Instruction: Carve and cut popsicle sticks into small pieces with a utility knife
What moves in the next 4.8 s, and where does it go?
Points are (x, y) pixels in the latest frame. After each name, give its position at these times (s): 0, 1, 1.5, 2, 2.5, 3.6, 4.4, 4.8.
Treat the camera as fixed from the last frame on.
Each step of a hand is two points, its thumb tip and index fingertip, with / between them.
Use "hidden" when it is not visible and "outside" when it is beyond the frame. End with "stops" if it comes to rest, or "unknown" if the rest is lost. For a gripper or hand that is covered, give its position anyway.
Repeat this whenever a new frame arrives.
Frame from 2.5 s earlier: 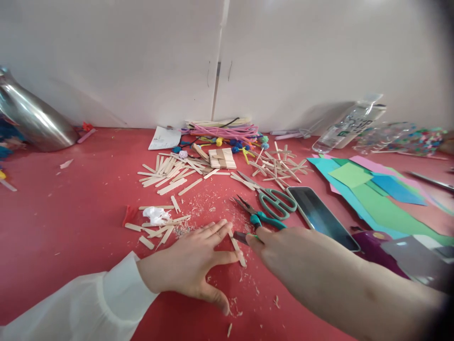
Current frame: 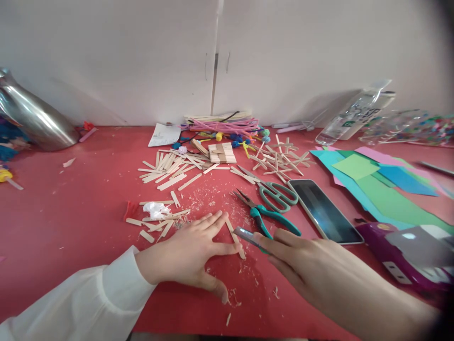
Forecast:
green utility knife: (259, 243) (290, 263) (276, 252) (260, 244) (249, 236) (249, 235) (252, 234) (256, 244)
left hand: (230, 315)/(241, 250) (231, 305)/(238, 246) (230, 302)/(239, 246) (228, 300)/(240, 246) unknown
right hand: (281, 256)/(249, 238) (260, 242)/(247, 237) (272, 247)/(248, 233) (275, 247)/(245, 228) (286, 251)/(244, 233) (291, 260)/(246, 233) (280, 262)/(253, 246) (266, 248)/(246, 239)

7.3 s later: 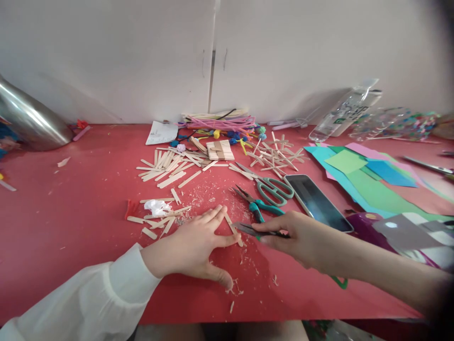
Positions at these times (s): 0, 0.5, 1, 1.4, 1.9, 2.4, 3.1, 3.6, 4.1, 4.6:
green utility knife: (278, 236) (259, 230) (259, 231) (251, 227) (281, 244) (259, 232) (276, 244) (295, 263) (250, 180) (265, 191)
wooden popsicle stick: (233, 228) (235, 231) (235, 230) (235, 231) (235, 230) (235, 230) (235, 230) (235, 230) (232, 235) (241, 197)
left hand: (235, 297)/(240, 238) (235, 292)/(242, 237) (234, 294)/(240, 238) (235, 302)/(241, 240) (235, 295)/(241, 240) (235, 296)/(241, 239) (236, 300)/(241, 239) (233, 287)/(240, 238) (225, 229)/(229, 219) (228, 199)/(227, 201)
right hand: (262, 237)/(250, 241) (286, 249)/(253, 234) (284, 248)/(257, 238) (283, 254)/(262, 250) (264, 241)/(247, 234) (277, 249)/(249, 234) (263, 238)/(252, 243) (264, 237)/(252, 230) (242, 187)/(243, 184) (254, 178)/(254, 180)

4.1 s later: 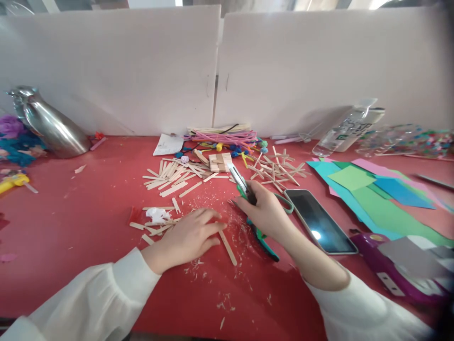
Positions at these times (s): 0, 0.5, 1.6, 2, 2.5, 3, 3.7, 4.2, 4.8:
green utility knife: (246, 192) (260, 204) (251, 200) (250, 204) (251, 203) (248, 207) (248, 206) (255, 199) (249, 207)
wooden popsicle stick: (228, 246) (238, 209) (230, 211) (228, 213) (228, 211) (227, 212) (228, 216) (231, 211) (230, 219)
left hand: (221, 240)/(226, 231) (225, 210)/(224, 212) (223, 215)/(225, 220) (222, 213)/(222, 218) (222, 212)/(221, 216) (223, 213)/(221, 216) (220, 217)/(222, 225) (220, 210)/(222, 213) (225, 218)/(220, 228)
right hand: (238, 199)/(240, 196) (250, 191)/(251, 193) (240, 201)/(242, 199) (238, 205)/(241, 204) (239, 203)/(242, 202) (237, 212)/(240, 207) (235, 208)/(240, 206) (242, 201)/(245, 198) (239, 211)/(243, 209)

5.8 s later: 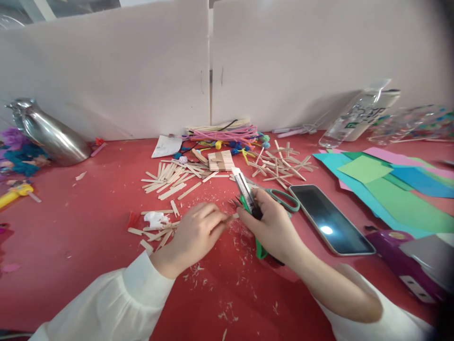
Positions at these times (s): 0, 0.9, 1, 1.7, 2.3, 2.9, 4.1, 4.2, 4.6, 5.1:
green utility knife: (251, 206) (254, 202) (255, 200) (243, 215) (238, 221) (239, 217) (239, 218) (239, 219) (237, 221) (249, 211)
wooden popsicle stick: (230, 218) (226, 206) (222, 201) (214, 205) (213, 205) (213, 206) (215, 207) (215, 207) (214, 208) (220, 198)
left hand: (226, 222)/(227, 223) (211, 206)/(207, 215) (215, 208)/(206, 222) (216, 210)/(223, 212) (217, 212)/(219, 222) (221, 207)/(221, 221) (221, 207)/(216, 226) (220, 207)/(214, 226) (217, 212)/(210, 230) (207, 205)/(203, 226)
right hand: (241, 210)/(244, 207) (239, 206)/(245, 203) (240, 204)/(246, 201) (229, 218)/(233, 216) (225, 227)/(225, 221) (230, 221)/(239, 224) (232, 227)/(237, 228) (233, 228)/(241, 230) (232, 233)/(240, 235) (230, 213)/(236, 216)

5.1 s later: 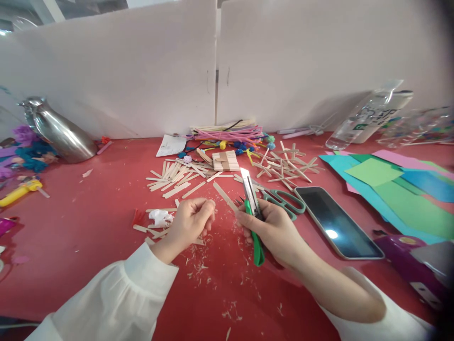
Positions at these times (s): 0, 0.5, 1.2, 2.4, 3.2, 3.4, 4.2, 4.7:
green utility knife: (254, 210) (244, 216) (243, 219) (247, 219) (285, 196) (295, 205) (300, 213) (297, 221)
wooden popsicle stick: (226, 197) (221, 203) (220, 206) (222, 219) (226, 241) stops
left hand: (212, 204)/(208, 225) (225, 212)/(218, 214) (219, 209)/(214, 216) (213, 196)/(209, 215) (219, 216)/(212, 218) (217, 220)/(210, 215) (209, 217)/(199, 217) (217, 246)/(225, 238)
right hand: (235, 212)/(241, 215) (234, 224)/(237, 224) (234, 226)/(242, 230) (231, 224)/(239, 222) (266, 202)/(265, 171) (259, 201)/(259, 184) (259, 201)/(254, 202) (254, 218)/(252, 216)

